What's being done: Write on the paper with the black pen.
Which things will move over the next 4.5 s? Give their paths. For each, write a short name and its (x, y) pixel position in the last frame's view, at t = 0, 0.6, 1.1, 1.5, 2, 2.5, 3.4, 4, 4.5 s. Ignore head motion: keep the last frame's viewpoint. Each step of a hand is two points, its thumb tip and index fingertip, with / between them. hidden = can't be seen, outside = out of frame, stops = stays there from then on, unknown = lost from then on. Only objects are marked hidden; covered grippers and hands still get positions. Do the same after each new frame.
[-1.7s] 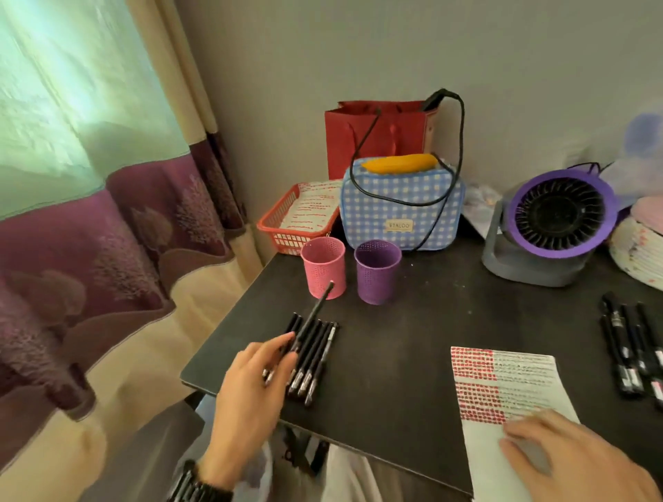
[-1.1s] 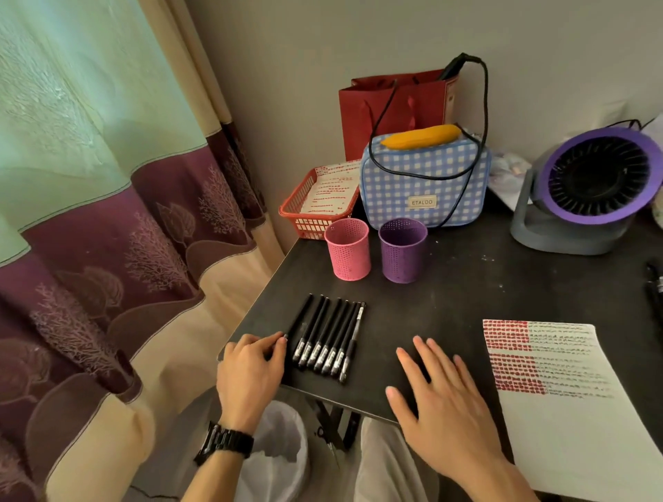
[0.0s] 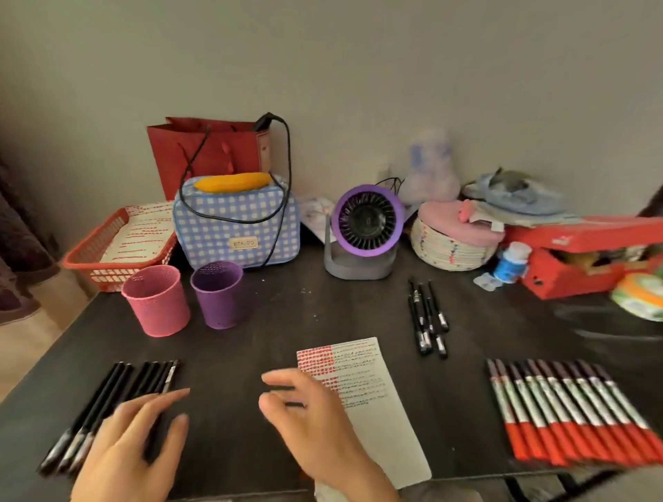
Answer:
black pen: (434, 326) (434, 326) (442, 334) (451, 347) (428, 377) (376, 389) (476, 411) (421, 376) (416, 378)
pen cap: hidden hidden hidden hidden hidden hidden (335, 422) (315, 398) (315, 396)
left hand: (191, 418)/(196, 393) (333, 391)/(332, 367) (333, 397)/(336, 367) (334, 399)/(336, 372) (339, 393)/(342, 378) (369, 395)/(387, 392) (351, 423)/(349, 411) (347, 431)/(325, 383) (346, 430)/(323, 381)
right hand: (265, 394)/(263, 376) (432, 360)/(445, 332) (449, 367)/(447, 353) (457, 366)/(465, 353) (442, 411)/(431, 398) (416, 429)/(411, 418) (449, 384)/(446, 405) (382, 368)/(394, 390) (386, 381)/(397, 400)

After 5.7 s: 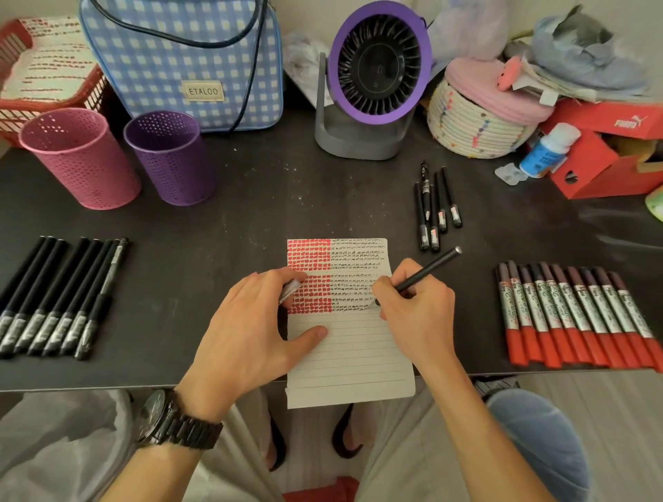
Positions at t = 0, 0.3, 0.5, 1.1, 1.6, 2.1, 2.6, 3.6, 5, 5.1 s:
black pen: (416, 277) (453, 283) (445, 287) (407, 309) (400, 309) (382, 312) (368, 316) (110, 224) outside (3, 286)
pen cap: (289, 290) (292, 292) (290, 293) (309, 306) (310, 310) (318, 316) (320, 322) hidden hidden hidden
left hand: (327, 329)/(303, 277) (328, 321)/(307, 276) (298, 294)/(309, 285) (305, 311)/(312, 292) (307, 313)/(312, 291) (313, 314)/(320, 297) (314, 322)/(321, 302) (80, 277)/(85, 247) outside (12, 314)/(10, 292)
right hand: (380, 280)/(392, 299) (412, 253)/(409, 274) (415, 264)/(406, 258) (408, 298)/(383, 295) (407, 295)/(387, 299) (391, 300)/(374, 301) (357, 310)/(349, 308) (337, 316)/(335, 300) (153, 337)/(176, 274) (156, 334)/(174, 278)

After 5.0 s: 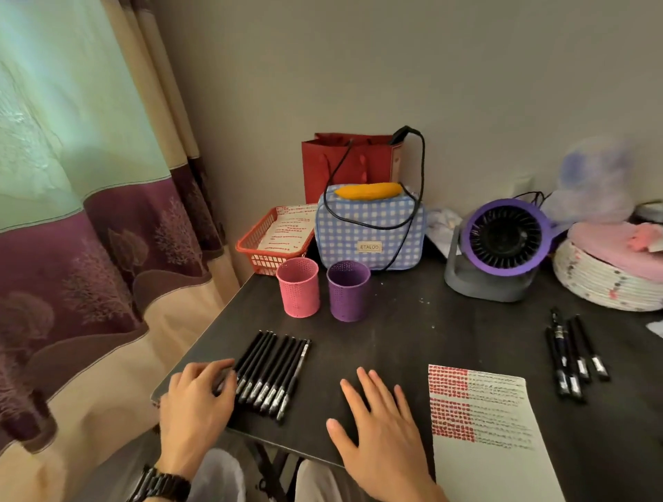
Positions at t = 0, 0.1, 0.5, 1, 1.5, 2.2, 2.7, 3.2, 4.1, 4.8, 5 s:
black pen: (556, 362) (556, 362) (556, 362) (556, 362) (559, 366) (540, 495) outside outside outside (635, 489) (600, 444)
pen cap: hidden hidden hidden hidden hidden hidden hidden outside outside (454, 421) (473, 427)
left hand: (234, 374)/(237, 362) (252, 375)/(254, 361) (410, 414)/(418, 388) (442, 408)/(441, 379) (438, 410)/(438, 381) (460, 490)/(470, 476) outside outside outside (491, 436)/(474, 429) (502, 463)/(481, 420)
right hand: (327, 415)/(342, 370) (329, 413)/(340, 373) (518, 384)/(514, 379) (551, 385)/(570, 372) (564, 400)/(575, 400) outside outside outside outside (578, 437)/(576, 455) (540, 406)/(539, 423)

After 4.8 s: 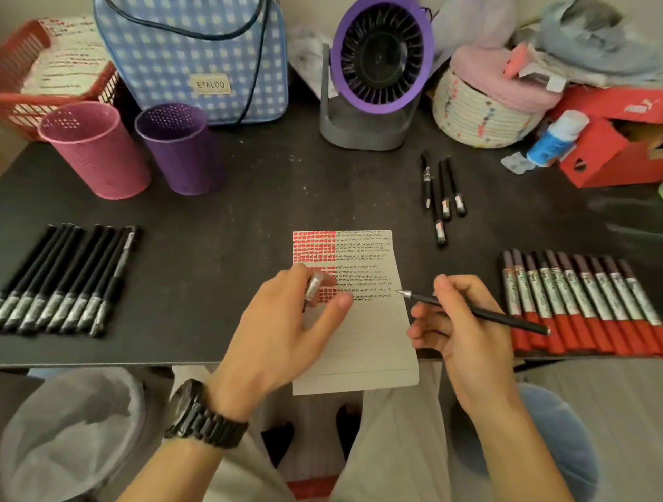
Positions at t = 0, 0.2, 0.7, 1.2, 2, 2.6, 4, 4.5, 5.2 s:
black pen: (474, 312) (451, 277) (432, 269) (428, 269) (428, 271) (426, 269) (419, 481) (403, 458) (404, 458)
pen cap: (313, 288) (338, 287) (334, 287) (336, 289) (335, 289) (335, 289) (291, 444) (310, 445) (317, 452)
left hand: (349, 294)/(335, 290) (365, 313)/(347, 277) (362, 314)/(344, 275) (362, 315)/(343, 276) (362, 313)/(343, 277) (362, 313)/(342, 276) (297, 452)/(312, 422) (306, 455)/(318, 436) (309, 454)/(322, 435)
right hand: (432, 274)/(429, 291) (401, 252)/(400, 268) (387, 265)/(396, 288) (385, 265)/(394, 287) (387, 268)/(397, 291) (388, 265)/(400, 288) (393, 468)/(387, 462) (394, 446)/(388, 451) (403, 438)/(393, 455)

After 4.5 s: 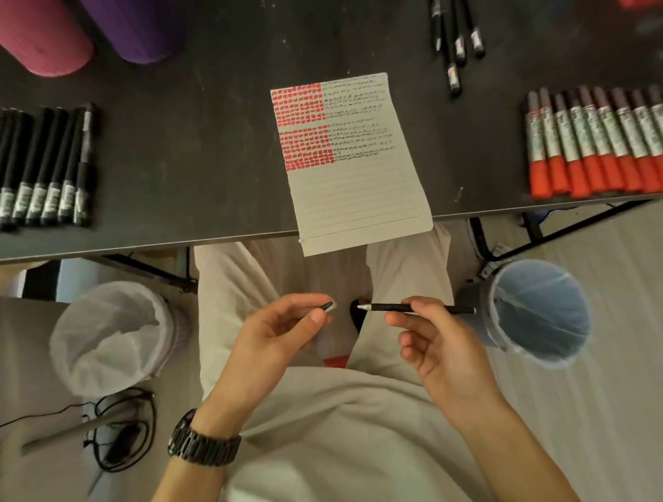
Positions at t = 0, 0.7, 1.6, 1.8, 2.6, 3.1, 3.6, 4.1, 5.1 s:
black pen: (416, 308) (419, 301) (395, 307) (395, 305) (326, 257) outside outside outside outside
pen cap: (324, 307) (331, 309) (346, 316) (348, 316) (247, 267) hidden hidden hidden hidden
left hand: (321, 314)/(331, 300) (324, 311)/(335, 294) (338, 322)/(348, 301) (343, 317)/(349, 298) (246, 268)/(255, 245) outside outside outside (293, 127)/(286, 97)
right hand: (406, 302)/(401, 306) (417, 285)/(407, 303) (389, 294)/(379, 313) (387, 294)/(376, 312) (298, 287)/(291, 268) (134, 177)/(146, 128) (145, 180)/(150, 138) (138, 183)/(141, 137) (450, 79)/(463, 75)

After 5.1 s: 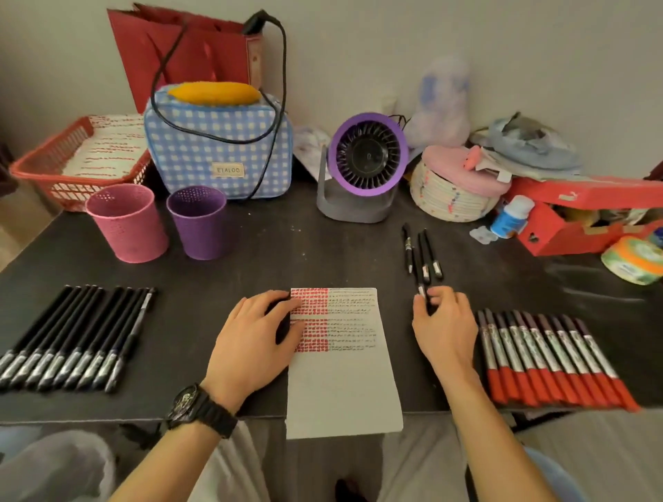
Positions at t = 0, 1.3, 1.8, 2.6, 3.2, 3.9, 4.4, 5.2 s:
black pen: (420, 282) (383, 402) (390, 451) (477, 444) (449, 371) (414, 332) stops
pen cap: hidden hidden (334, 464) (249, 445) (317, 342) (336, 338) stops
left hand: (302, 324)/(299, 298) (387, 409)/(393, 386) (372, 480)/(361, 443) (273, 439)/(269, 448) (351, 371)/(332, 340) (363, 367)/(345, 330) stops
right hand: (419, 297)/(428, 295) (417, 403)/(395, 382) (390, 456)/(372, 438) (449, 436)/(446, 443) (411, 348)/(404, 350) (383, 324)/(391, 344) stops

